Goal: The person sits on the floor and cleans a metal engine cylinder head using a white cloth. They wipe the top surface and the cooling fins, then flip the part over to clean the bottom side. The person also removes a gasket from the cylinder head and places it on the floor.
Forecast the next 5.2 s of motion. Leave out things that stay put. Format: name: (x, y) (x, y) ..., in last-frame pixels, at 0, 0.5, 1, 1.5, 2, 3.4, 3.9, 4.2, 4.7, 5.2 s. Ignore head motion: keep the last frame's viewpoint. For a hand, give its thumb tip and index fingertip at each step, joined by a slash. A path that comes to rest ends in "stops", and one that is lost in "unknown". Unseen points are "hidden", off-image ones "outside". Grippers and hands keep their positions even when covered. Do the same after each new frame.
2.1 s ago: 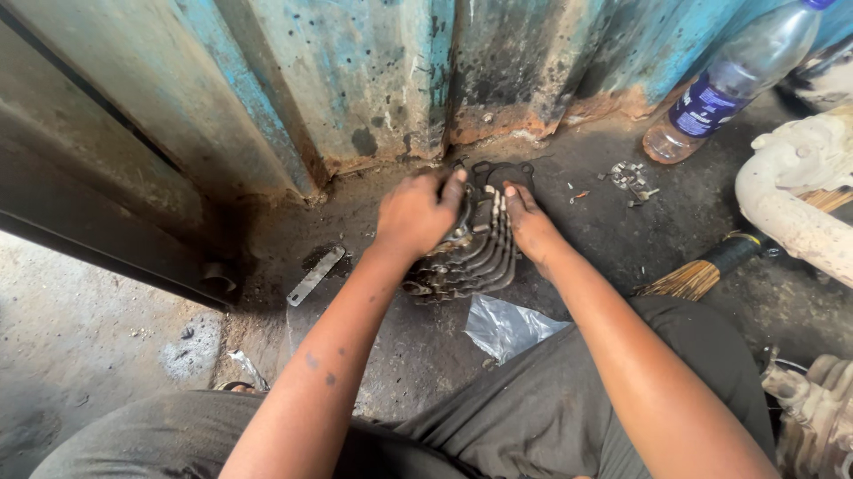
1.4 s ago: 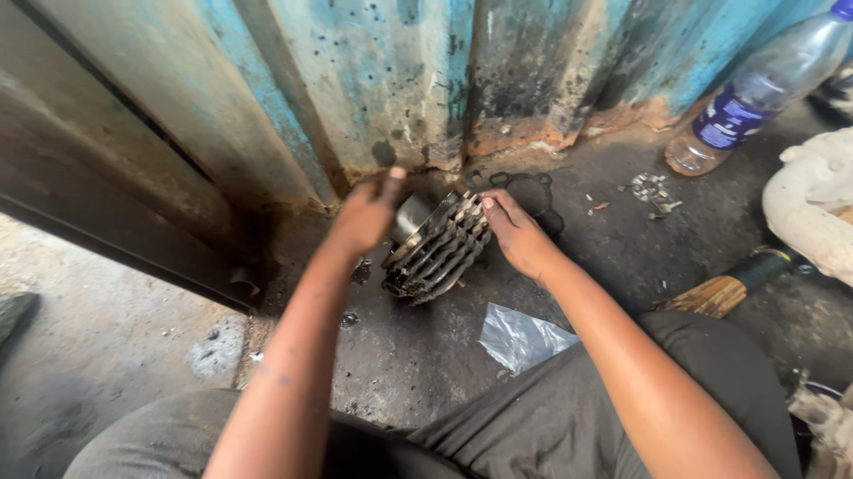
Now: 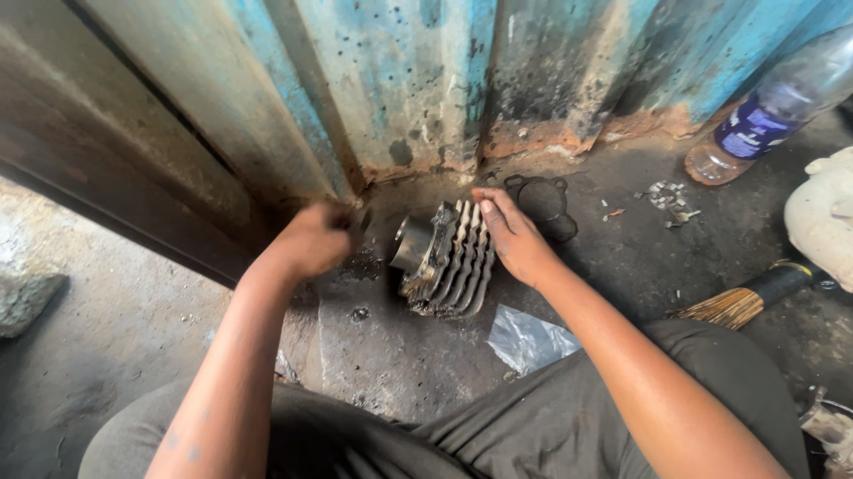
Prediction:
finned metal engine cylinder: (445, 258) (441, 252) (421, 235) (426, 230) (447, 253) (448, 261) (448, 260) (440, 254) (433, 253) (432, 250)
flat metal scraper blade: (363, 222) (441, 206) (448, 213) (453, 211) (458, 209) hidden hidden hidden hidden (634, 210)
left hand: (349, 240)/(352, 222) (446, 249)/(440, 217) (461, 258)/(454, 221) (478, 268)/(479, 237) (411, 229)/(393, 221) (424, 216)/(415, 207) (425, 214)/(412, 205) (417, 211)/(400, 201) stops
right hand: (485, 205)/(473, 197) (479, 211)/(472, 197) (468, 216)/(461, 206) (480, 227)/(459, 189) (501, 217)/(480, 189) (515, 269)/(487, 235) (523, 257)/(503, 216) (513, 298)/(484, 250) (518, 287)/(490, 248) (532, 224)/(533, 220)

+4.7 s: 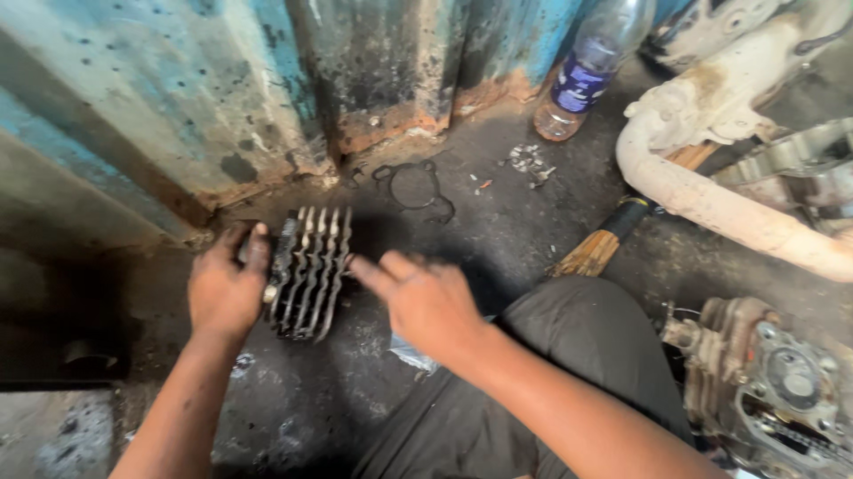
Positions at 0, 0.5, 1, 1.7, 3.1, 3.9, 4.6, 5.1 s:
finned metal engine cylinder: (307, 273) (306, 269) (319, 276) (324, 276) (349, 282) (354, 287) (329, 275) (337, 284)
flat metal scraper blade: hidden (372, 215) hidden hidden (385, 278) (398, 279) (386, 252) (386, 269)
left hand: (262, 231)/(247, 227) (266, 230)/(251, 224) (279, 235)/(270, 225) (279, 231)/(264, 224) (311, 238)/(296, 222) (320, 238)/(301, 226) (278, 233)/(268, 228) (295, 240)/(282, 227)
right hand: (395, 290)/(356, 258) (393, 224)/(393, 218) (387, 256)/(370, 234) (375, 297)/(363, 287) (391, 271)/(406, 275) (419, 283)/(419, 277) (388, 237)/(396, 261) (388, 258)/(405, 265)

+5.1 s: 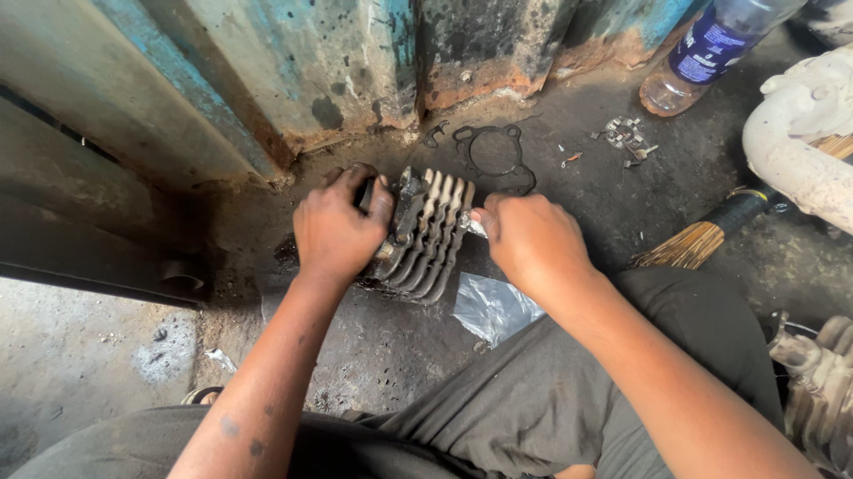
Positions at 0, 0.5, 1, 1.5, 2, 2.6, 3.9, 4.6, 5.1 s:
finned metal engine cylinder: (418, 236) (431, 248) (432, 252) (422, 241) (426, 233) (442, 239) (464, 219) stops
flat metal scraper blade: (473, 225) (479, 254) (499, 238) (496, 215) (470, 237) (479, 264) (500, 244) (552, 223) (581, 209)
left hand: (384, 184)/(370, 170) (405, 196)/(392, 177) (411, 199)/(396, 176) (390, 185)/(380, 173) (393, 183)/(376, 168) (412, 180)/(394, 180) (431, 152)/(405, 158) (430, 148)/(404, 166) (431, 151)/(400, 172)
right hand: (479, 213)/(493, 223) (481, 246)/(488, 249) (517, 237)/(511, 230) (518, 223)/(505, 207) (490, 240)/(492, 229) (490, 267)/(495, 260) (503, 244)/(517, 249) (549, 228)/(549, 216) (541, 213)/(569, 220)

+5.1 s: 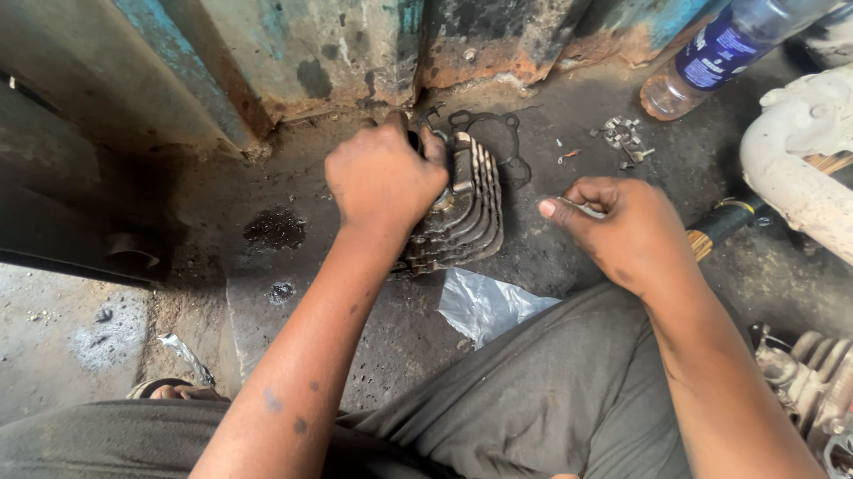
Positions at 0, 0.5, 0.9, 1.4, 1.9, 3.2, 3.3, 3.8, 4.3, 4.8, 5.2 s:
finned metal engine cylinder: (456, 206) (445, 197) (442, 198) (442, 198) (459, 212) (451, 203) (450, 202) (456, 203) (432, 195) (387, 187) (404, 194)
flat metal scraper blade: (584, 209) (546, 213) (557, 206) (511, 241) hidden (509, 256) (497, 267) (488, 256) (491, 238) (495, 219) (490, 209)
left hand: (428, 134)/(392, 155) (410, 124)/(378, 135) (407, 125)/(373, 139) (408, 121)/(374, 132) (435, 137)/(402, 147) (418, 129)/(390, 140) (417, 129)/(390, 138) (430, 133)/(394, 146) (396, 128)/(379, 143) (353, 120)/(338, 117) (378, 135)/(370, 126)
right hand: (543, 210)/(569, 220) (543, 230)/(538, 194) (538, 214)/(560, 202) (521, 263)/(513, 233) (502, 262)/(506, 255) (500, 274)/(506, 258) (484, 276)/(489, 257) (486, 270)/(497, 258) (625, 182)/(646, 184) (492, 235)/(500, 219) (498, 225)/(505, 201)

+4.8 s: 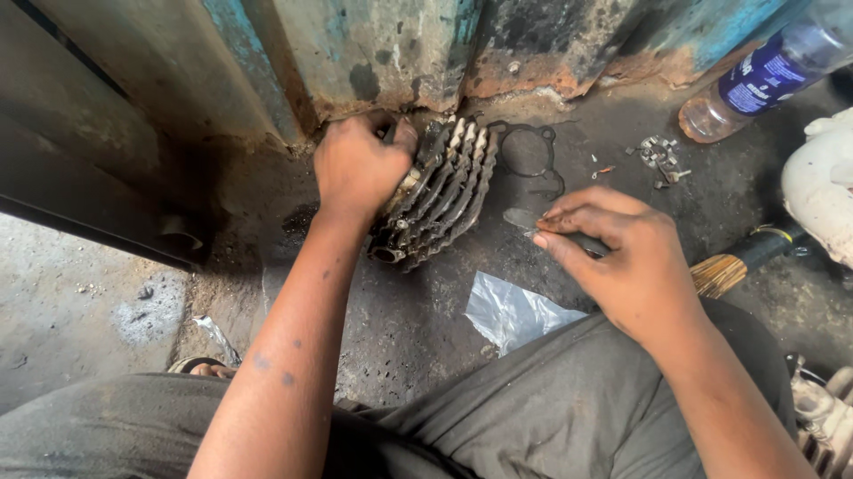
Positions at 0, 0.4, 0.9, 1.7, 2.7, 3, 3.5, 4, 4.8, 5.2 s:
finned metal engine cylinder: (432, 192) (448, 199) (453, 231) (452, 233) (445, 225) (447, 226) (438, 215) (445, 222) (453, 216) (443, 213)
flat metal scraper blade: (544, 228) (536, 218) (522, 271) (537, 257) (495, 269) (492, 270) (496, 265) (500, 259) (500, 237) (523, 220)
left hand: (407, 126)/(390, 122) (430, 141)/(421, 132) (463, 173)/(442, 148) (462, 176)/(447, 152) (441, 168)/(429, 148) (445, 169)/(428, 144) (428, 156)/(412, 137) (433, 163)/(420, 143) (438, 149)/(428, 138) (417, 153)/(408, 139)
right hand: (540, 243)/(549, 229) (544, 235)/(551, 212) (523, 288)/(532, 271) (538, 273)/(545, 255) (480, 279)/(509, 271) (479, 279)/(506, 282) (559, 203)/(536, 247) (491, 265)/(519, 283) (502, 240)/(530, 261) (693, 161)/(641, 191)

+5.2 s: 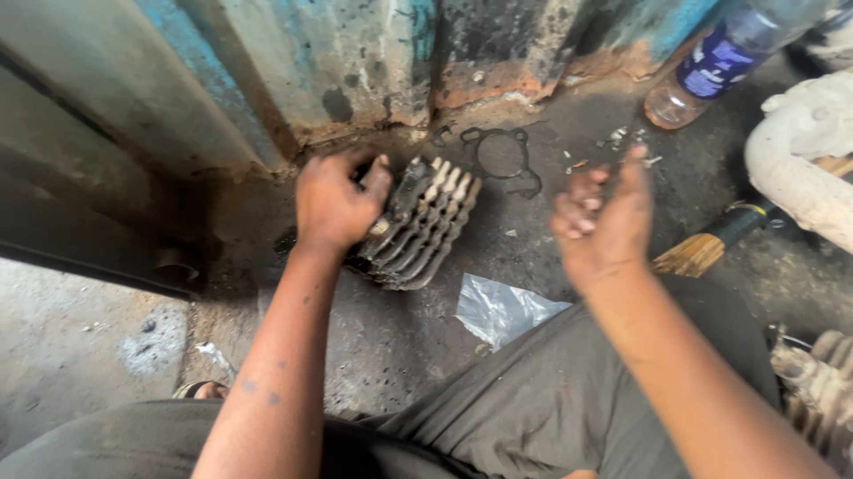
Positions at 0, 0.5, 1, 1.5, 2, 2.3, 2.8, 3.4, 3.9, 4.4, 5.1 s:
finned metal engine cylinder: (417, 222) (417, 227) (424, 243) (427, 251) (432, 243) (430, 239) (445, 233) (443, 239) (405, 223) (407, 233) (423, 242)
flat metal scraper blade: (490, 222) (516, 198) (484, 215) (490, 228) (495, 240) (463, 249) (496, 240) (486, 248) (675, 150) (470, 222) (463, 238)
left hand: (385, 168)/(377, 155) (389, 170)/(379, 154) (409, 186)/(397, 161) (430, 195)/(417, 169) (423, 186)/(408, 162) (419, 180)/(406, 160) (436, 173)/(420, 161) (441, 179)/(424, 167) (374, 166)/(361, 156) (394, 176)/(384, 154) (417, 179)/(407, 158)
right hand: (644, 149)/(599, 183) (496, 204)/(512, 212) (505, 218)/(506, 215) (523, 247)/(506, 241) (513, 243)/(505, 234) (488, 253)/(483, 244) (506, 243)/(516, 239) (492, 243)/(501, 260) (705, 111)/(668, 148) (465, 226)/(468, 199) (473, 244)/(468, 232)

